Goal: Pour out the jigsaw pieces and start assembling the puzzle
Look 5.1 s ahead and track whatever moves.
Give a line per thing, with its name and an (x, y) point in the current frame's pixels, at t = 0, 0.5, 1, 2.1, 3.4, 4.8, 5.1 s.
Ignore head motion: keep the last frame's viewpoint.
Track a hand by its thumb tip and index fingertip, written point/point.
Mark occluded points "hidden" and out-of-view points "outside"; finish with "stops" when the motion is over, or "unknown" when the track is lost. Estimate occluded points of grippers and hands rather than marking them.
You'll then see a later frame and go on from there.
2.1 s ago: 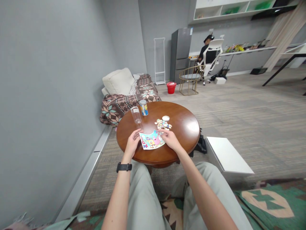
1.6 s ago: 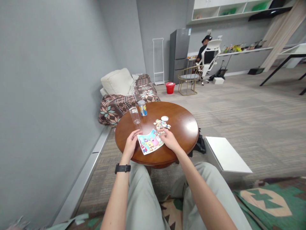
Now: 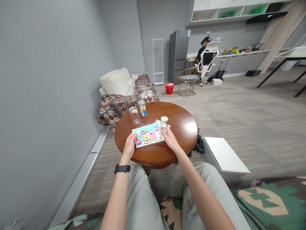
colorful puzzle reference picture sheet: (148, 135) (148, 136) (143, 134) (146, 134) (136, 137) stops
left hand: (137, 133)/(140, 132) (145, 138)/(142, 135) (137, 136)/(129, 128) (146, 139)/(147, 136) (150, 144)/(148, 136) (157, 142)/(155, 135) (156, 142)/(155, 135)
right hand: (162, 131)/(163, 133) (161, 131)/(161, 135) (160, 132)/(159, 134) (170, 130)/(166, 128) (162, 135)/(160, 131) (167, 136)/(164, 133) (161, 136)/(159, 133)

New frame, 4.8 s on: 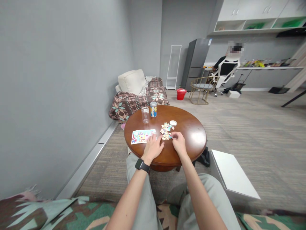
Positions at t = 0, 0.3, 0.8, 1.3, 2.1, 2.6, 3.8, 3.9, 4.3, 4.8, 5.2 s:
left hand: (163, 144)/(162, 137) (163, 143)/(162, 137) (163, 144)/(161, 140) (161, 143)/(161, 143) (160, 142)/(161, 142) (159, 142)/(161, 142) (164, 146)/(165, 146) (164, 145)/(164, 146) (161, 143)/(163, 145) (161, 143)/(162, 144) (162, 145)/(164, 141)
right hand: (174, 140)/(171, 137) (168, 139)/(166, 136) (169, 139)/(166, 139) (165, 141)/(162, 138) (165, 140)/(164, 141) (165, 138)/(164, 140) (169, 138)/(167, 135) (169, 138)/(167, 136) (169, 138)/(166, 137) (167, 140)/(163, 141) (167, 138)/(165, 135)

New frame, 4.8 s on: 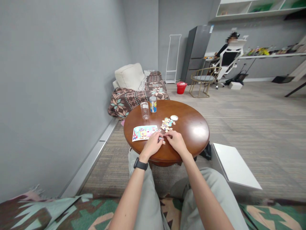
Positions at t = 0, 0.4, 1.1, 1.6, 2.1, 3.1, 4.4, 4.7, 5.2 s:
right hand: (168, 135)/(164, 136) (168, 133)/(166, 131) (170, 134)/(167, 133) (173, 134)/(170, 132) (172, 134)/(170, 133) (174, 133)/(170, 132) (178, 132)/(174, 130) (173, 133)/(170, 128) (172, 133)/(170, 131)

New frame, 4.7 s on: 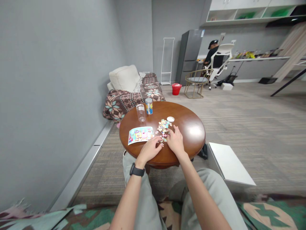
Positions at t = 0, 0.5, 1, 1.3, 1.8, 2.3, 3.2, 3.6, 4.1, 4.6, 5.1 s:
right hand: (170, 135)/(167, 130) (169, 135)/(167, 133) (168, 134)/(168, 135) (168, 133)/(168, 135) (169, 135)/(167, 135) (174, 134)/(171, 133) (169, 137)/(169, 138) (169, 138)/(164, 136) (166, 140)/(163, 137) stops

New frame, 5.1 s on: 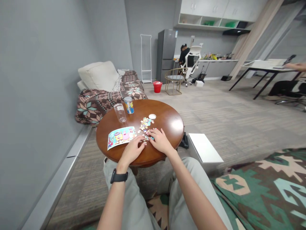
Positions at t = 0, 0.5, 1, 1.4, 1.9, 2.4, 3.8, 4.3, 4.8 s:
left hand: (144, 143)/(147, 140) (144, 143)/(147, 140) (144, 143)/(147, 140) (144, 143)/(146, 140) (144, 143)/(147, 139) (145, 144)/(148, 140) (145, 146)/(150, 144) (145, 146)/(149, 143) (140, 125)/(142, 127)
right hand: (149, 138)/(146, 135) (150, 138)/(147, 135) (150, 137)/(148, 134) (151, 137)/(150, 137) (150, 137)/(148, 138) (150, 139)/(148, 135) (149, 137)/(148, 132) (150, 128)/(146, 128) (157, 127)/(154, 125)

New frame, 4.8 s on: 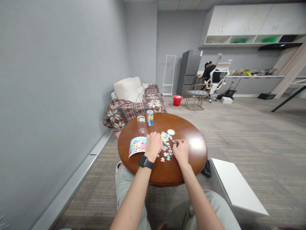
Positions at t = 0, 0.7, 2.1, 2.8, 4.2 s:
right hand: (176, 144)/(173, 141) (170, 144)/(166, 141) (174, 143)/(172, 142) stops

